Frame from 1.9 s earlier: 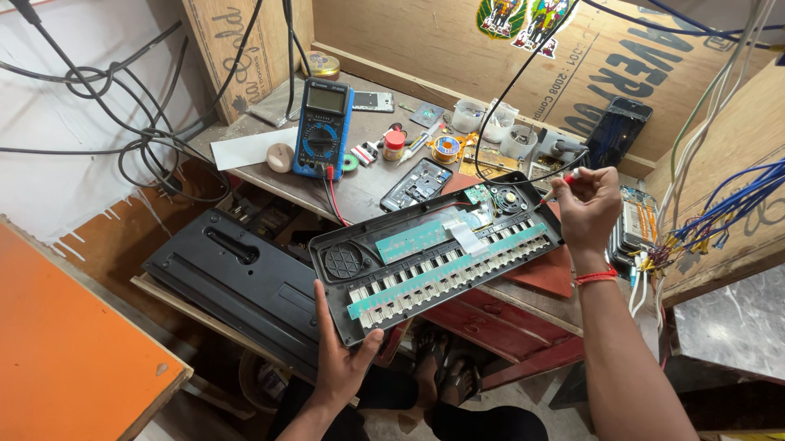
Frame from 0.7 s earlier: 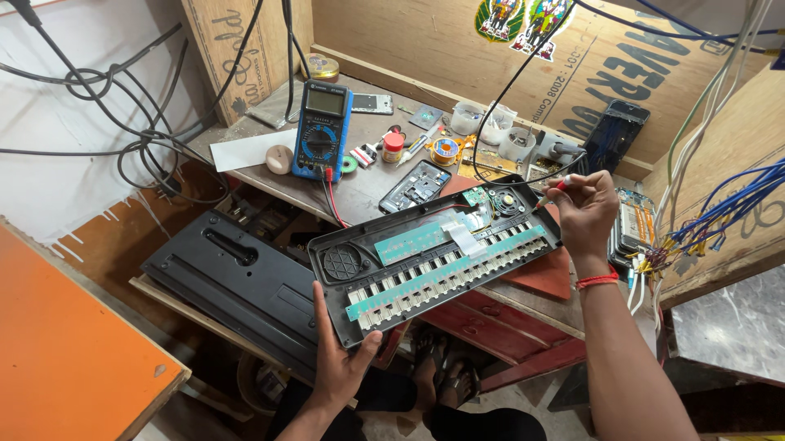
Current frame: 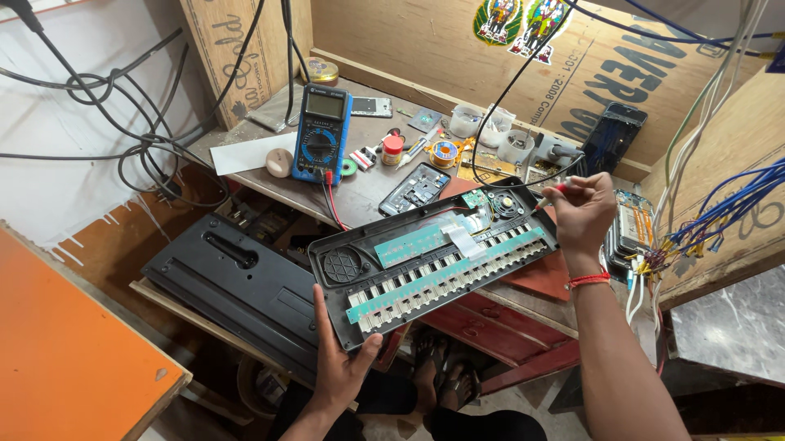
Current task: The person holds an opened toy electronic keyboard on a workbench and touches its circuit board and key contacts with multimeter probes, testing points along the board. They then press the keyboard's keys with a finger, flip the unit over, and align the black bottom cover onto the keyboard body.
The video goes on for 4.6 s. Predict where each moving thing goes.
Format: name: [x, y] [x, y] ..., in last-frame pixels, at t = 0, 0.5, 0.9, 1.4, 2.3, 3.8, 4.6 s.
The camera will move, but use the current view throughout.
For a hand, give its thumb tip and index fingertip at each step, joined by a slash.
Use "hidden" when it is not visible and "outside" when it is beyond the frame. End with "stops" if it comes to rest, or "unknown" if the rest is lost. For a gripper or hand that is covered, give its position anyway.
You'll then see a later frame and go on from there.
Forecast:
small red screwdriver with white cap: [549, 197] [552, 191] [549, 191] [552, 194] [558, 194] [587, 278] [525, 224]
right hand: [548, 184]/[571, 182] [542, 187]/[568, 181] [544, 186]/[567, 181] [546, 190]/[572, 182] [552, 187]/[577, 184] [580, 279]/[578, 273] [511, 228]/[509, 227]

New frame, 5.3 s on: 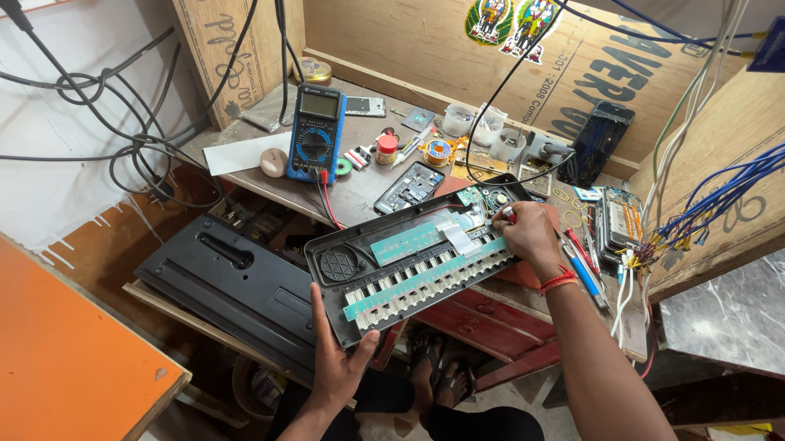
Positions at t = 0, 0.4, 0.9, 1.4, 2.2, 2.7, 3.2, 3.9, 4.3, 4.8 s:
small red screwdriver with white cap: [510, 217] [512, 217] [529, 201] [531, 205] [526, 203] [524, 198] [521, 198] [517, 196] [509, 198] [511, 199]
right hand: [498, 223]/[495, 221] [498, 225]/[497, 221] [535, 202]/[547, 182] [529, 201]/[551, 195] [527, 197]/[545, 191] [526, 194]/[541, 189] [521, 190]/[539, 188] [520, 190]/[533, 186] [513, 193]/[523, 186] [509, 192]/[525, 185]

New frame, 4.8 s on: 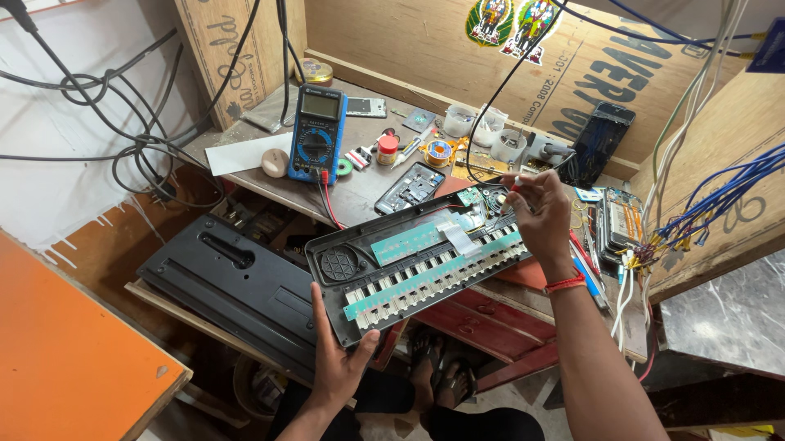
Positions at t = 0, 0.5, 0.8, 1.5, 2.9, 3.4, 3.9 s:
small red screwdriver with white cap: [509, 198] [513, 196] [518, 199] [524, 201] [581, 269] [524, 236] [498, 233]
right hand: [507, 192]/[523, 185] [512, 192]/[528, 186] [513, 192]/[535, 191] [515, 192]/[540, 195] [566, 270]/[574, 262] [504, 236]/[505, 229] [479, 233]/[480, 227]

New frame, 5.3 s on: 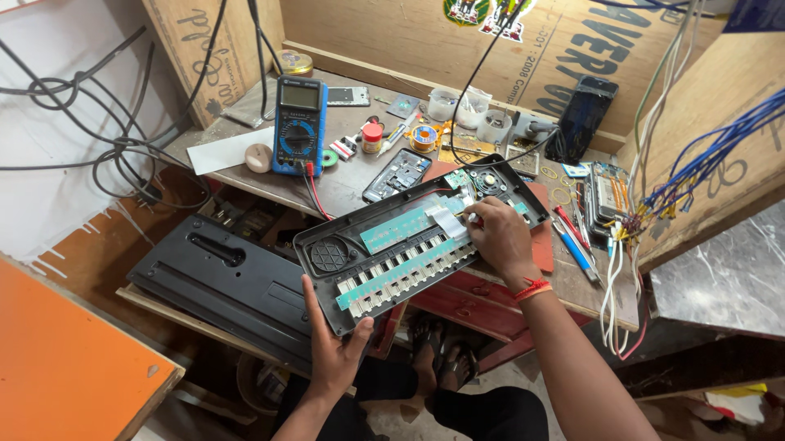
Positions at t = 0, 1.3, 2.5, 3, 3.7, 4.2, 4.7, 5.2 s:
small red screwdriver with white cap: [476, 220] [491, 192] [491, 193] [483, 192] [481, 191] stops
right hand: [468, 220]/[464, 215] [499, 186]/[508, 174] [498, 180]/[514, 176] [485, 190]/[501, 183] [480, 186]/[495, 179] stops

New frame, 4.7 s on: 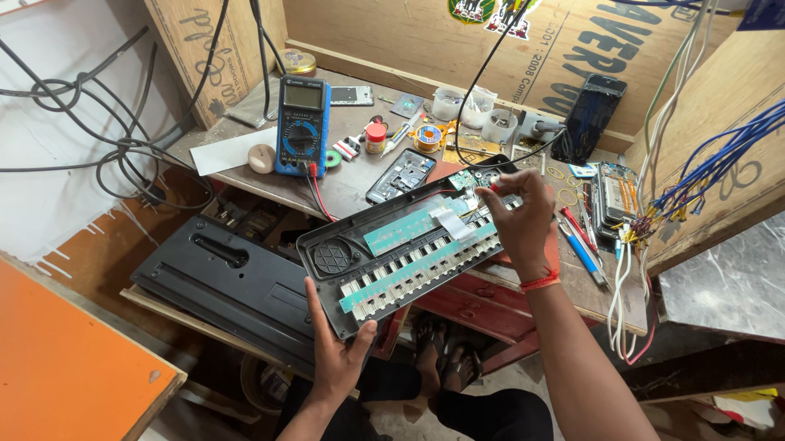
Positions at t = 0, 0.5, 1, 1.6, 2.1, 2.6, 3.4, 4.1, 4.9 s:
small red screwdriver with white cap: [483, 196] [483, 192] [483, 195] [488, 191] [544, 181] [579, 245] [510, 234] [454, 233] [452, 231]
right hand: [478, 192]/[502, 183] [480, 192]/[498, 185] [478, 189]/[501, 184] [492, 186]/[506, 181] [539, 180]/[563, 167] [565, 250]/[568, 241] [490, 236]/[489, 229] [441, 235]/[438, 230] [438, 231]/[440, 225]

